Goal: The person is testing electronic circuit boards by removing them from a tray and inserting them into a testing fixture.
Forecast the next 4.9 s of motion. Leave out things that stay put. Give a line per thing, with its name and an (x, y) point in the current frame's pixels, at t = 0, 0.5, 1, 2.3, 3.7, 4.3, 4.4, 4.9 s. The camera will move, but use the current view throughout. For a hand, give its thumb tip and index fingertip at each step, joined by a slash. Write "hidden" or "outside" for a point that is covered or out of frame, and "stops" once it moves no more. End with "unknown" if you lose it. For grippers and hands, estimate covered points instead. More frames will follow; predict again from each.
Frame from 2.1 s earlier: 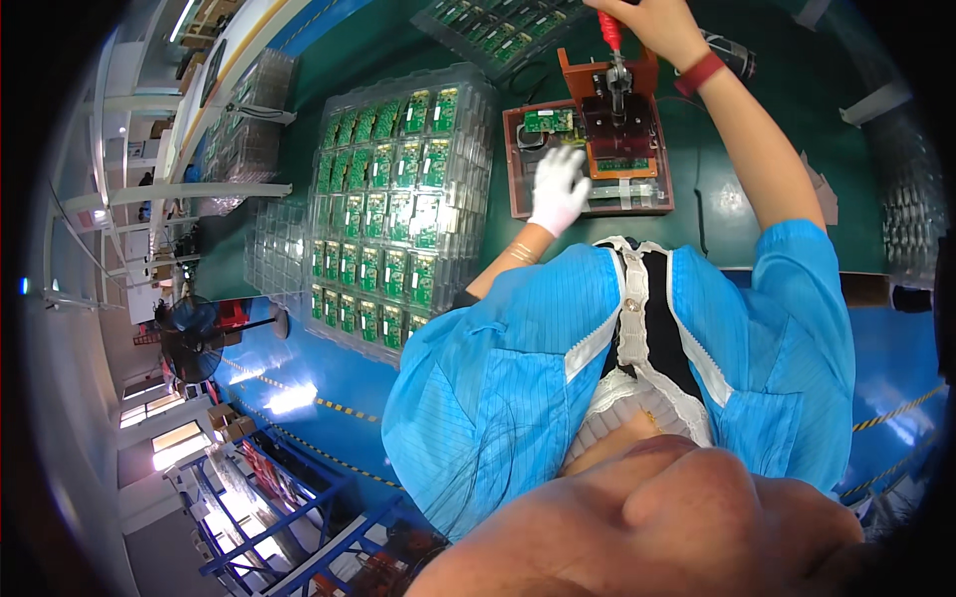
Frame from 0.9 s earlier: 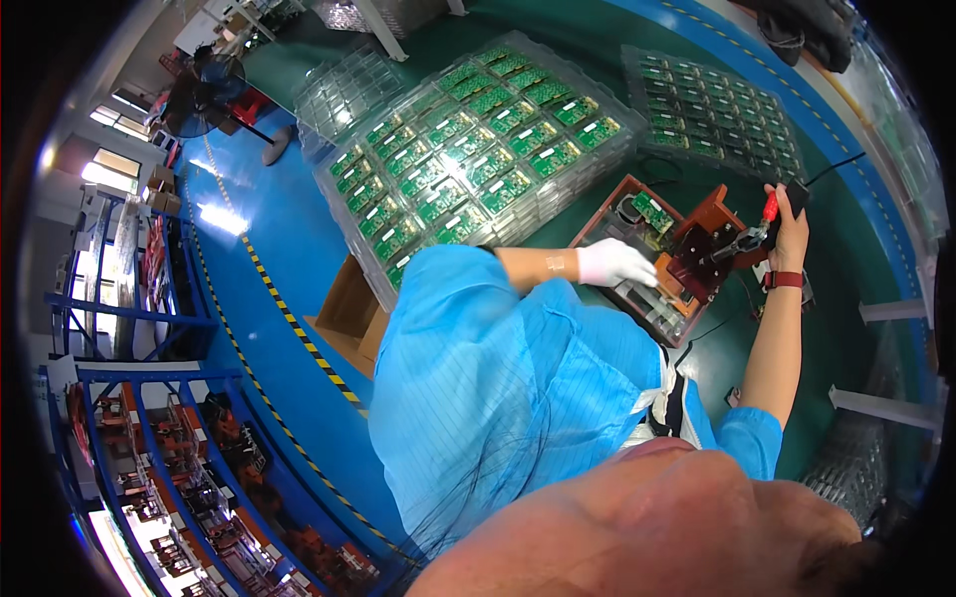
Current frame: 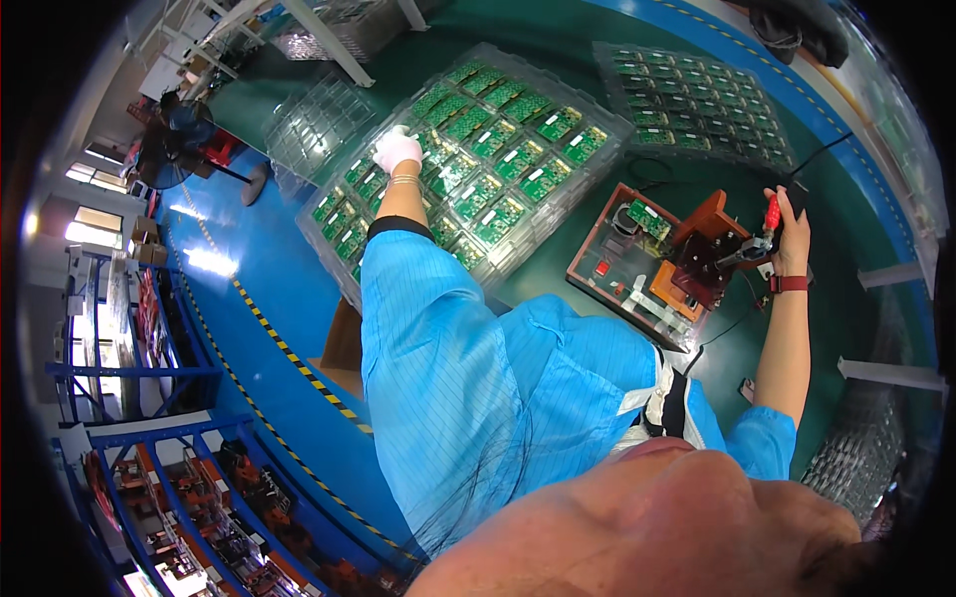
green circuit board: (406, 131) (399, 135) (530, 115) stops
green circuit board: (426, 142) (426, 142) (418, 142) (487, 97) (635, 264) (638, 267) (644, 257) (650, 261)
black remote control: (796, 197) (796, 199) (798, 200) (782, 184) hidden hidden (783, 185) (779, 186)
red-handled toggle clamp lever: (772, 213) (772, 213) (776, 215) (755, 192) (747, 197) (758, 200) (756, 198) (752, 194)
left hand: (408, 142)/(411, 135) (408, 146)/(410, 136) (420, 144)/(413, 131) (470, 86)/(473, 60) (600, 249)/(612, 233) (602, 249)/(611, 242) (604, 246)/(611, 239) (599, 252)/(623, 245)
right hand: (785, 194)/(779, 187) (783, 193)/(776, 188) (785, 195)/(779, 190) (764, 179)/(759, 178) (748, 182)/(738, 184) (765, 179)/(756, 184) (770, 183)/(764, 188) (761, 183)/(756, 187)

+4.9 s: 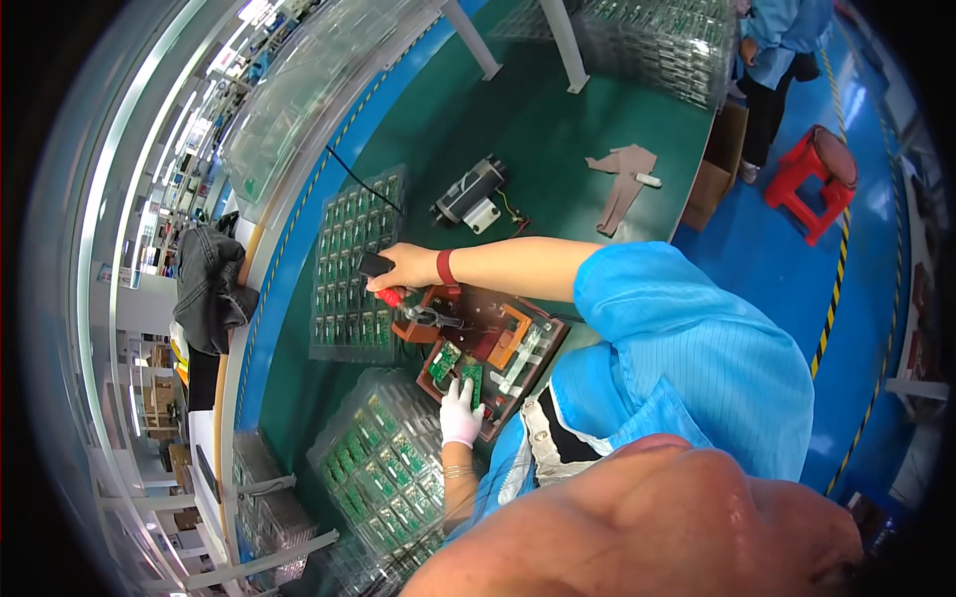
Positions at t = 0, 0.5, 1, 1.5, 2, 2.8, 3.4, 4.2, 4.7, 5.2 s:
green circuit board: (469, 379) (472, 383) (479, 365) (500, 348) (509, 332) stops
black remote control: (375, 266) (376, 267) (377, 266) (379, 264) (380, 263) (376, 267) hidden hidden (481, 334) (546, 273)
red-handled toggle clamp lever: (388, 296) (390, 297) (397, 278) (396, 284) (394, 283) (388, 298) (405, 286) (417, 271) (460, 325) (474, 327)
left hand: (477, 404)/(470, 382) (482, 399)/(469, 380) (486, 388)/(477, 368) (509, 352)/(504, 335) (524, 345)/(507, 329) (523, 350)/(501, 335) (530, 352)/(511, 340) (516, 365)/(505, 354) (486, 403)/(469, 393) (482, 409)/(459, 406)
right hand: (375, 289)/(382, 290) (376, 288)/(381, 287) (372, 280)/(381, 287) (370, 285)/(380, 291) (369, 282)/(379, 285) (375, 290)/(381, 289) (382, 279)/(387, 280) (404, 264)/(405, 269) (476, 338)/(454, 340) (534, 286)/(530, 275)

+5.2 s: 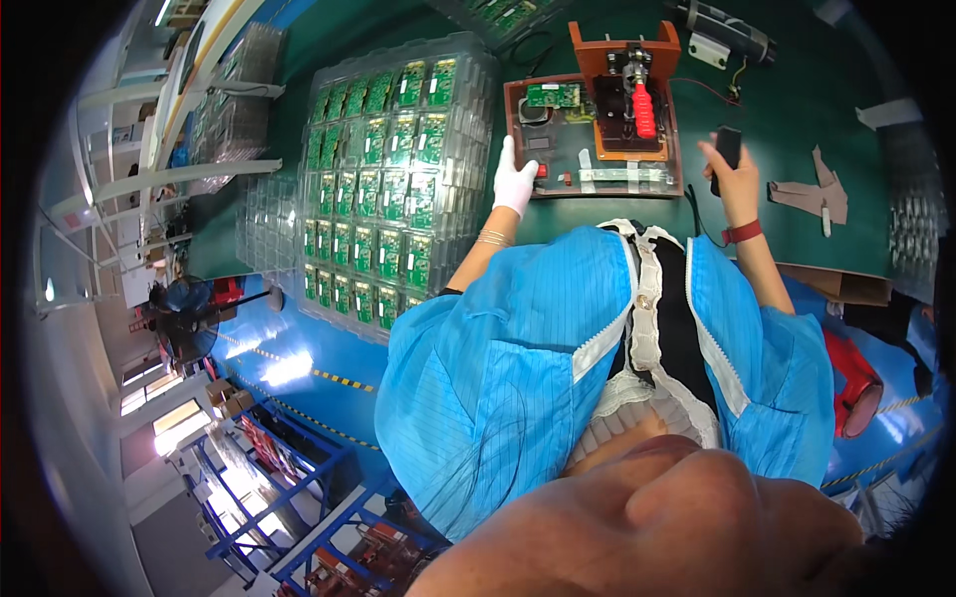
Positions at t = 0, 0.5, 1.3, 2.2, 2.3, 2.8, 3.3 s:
black remote control: (724, 158) (681, 174) (706, 164) (708, 173) stops
right hand: (706, 152)/(710, 140) (676, 188)/(680, 168) (704, 153)/(697, 151) (707, 162)/(700, 160) stops

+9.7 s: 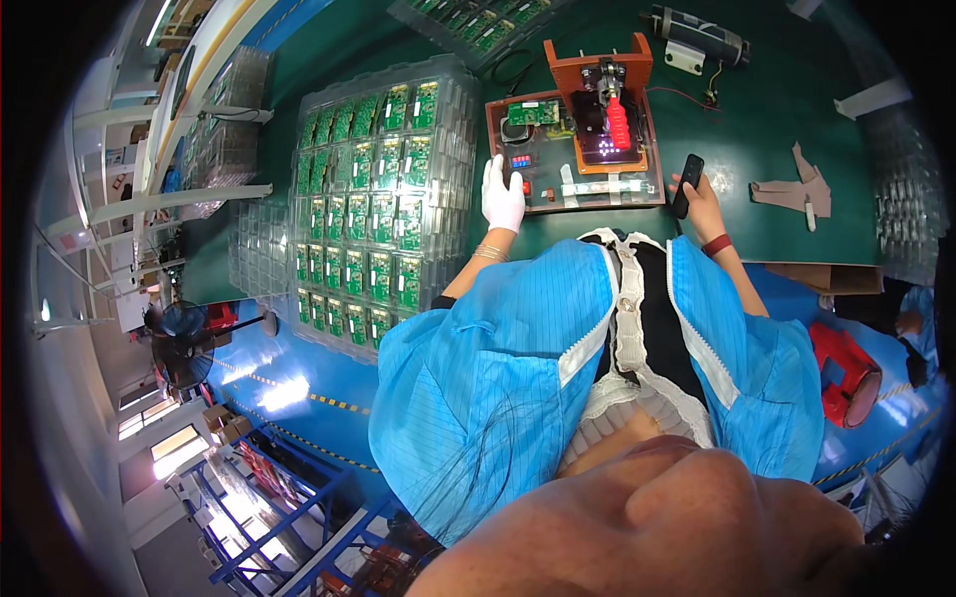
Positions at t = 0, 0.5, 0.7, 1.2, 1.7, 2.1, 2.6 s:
black remote control: (687, 184) (630, 203) (624, 203) stops
left hand: (514, 179)/(498, 160) (536, 185)/(522, 159) (557, 198)/(549, 170) (574, 207)/(571, 181) (578, 211)/(582, 186) stops
right hand: (687, 186)/(684, 171) (631, 220)/(629, 195) (622, 223)/(618, 197) (623, 221)/(622, 196) stops

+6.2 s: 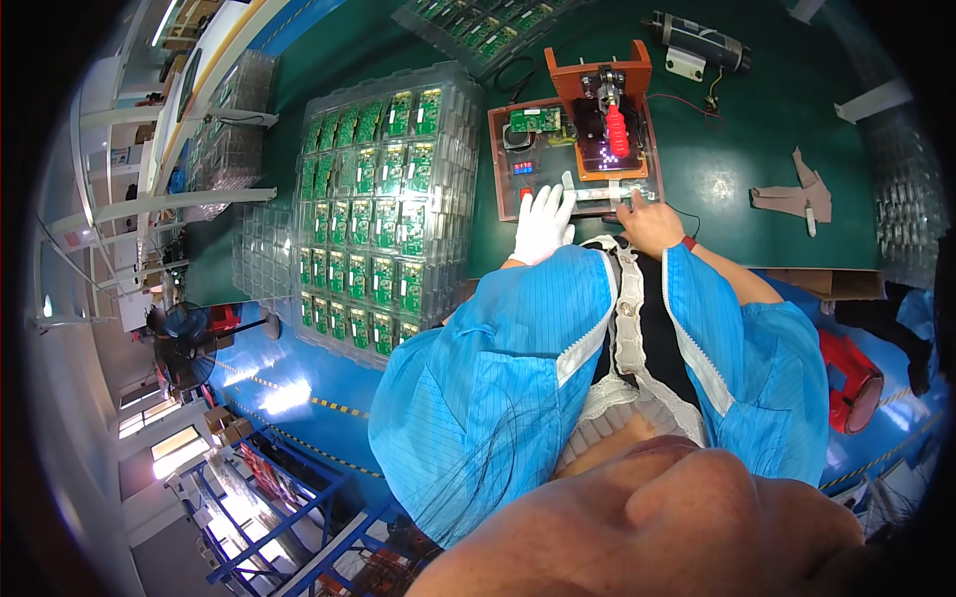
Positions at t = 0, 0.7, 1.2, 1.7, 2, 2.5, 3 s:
black remote control: (617, 218) (617, 217) (617, 218) (618, 217) (642, 207) (646, 208) (650, 214)
right hand: (628, 229)/(633, 211) (628, 229)/(632, 210) (628, 229)/(632, 210) (630, 230)/(632, 210) (631, 224)/(635, 203) (647, 193)/(632, 191) (658, 185)/(631, 195)

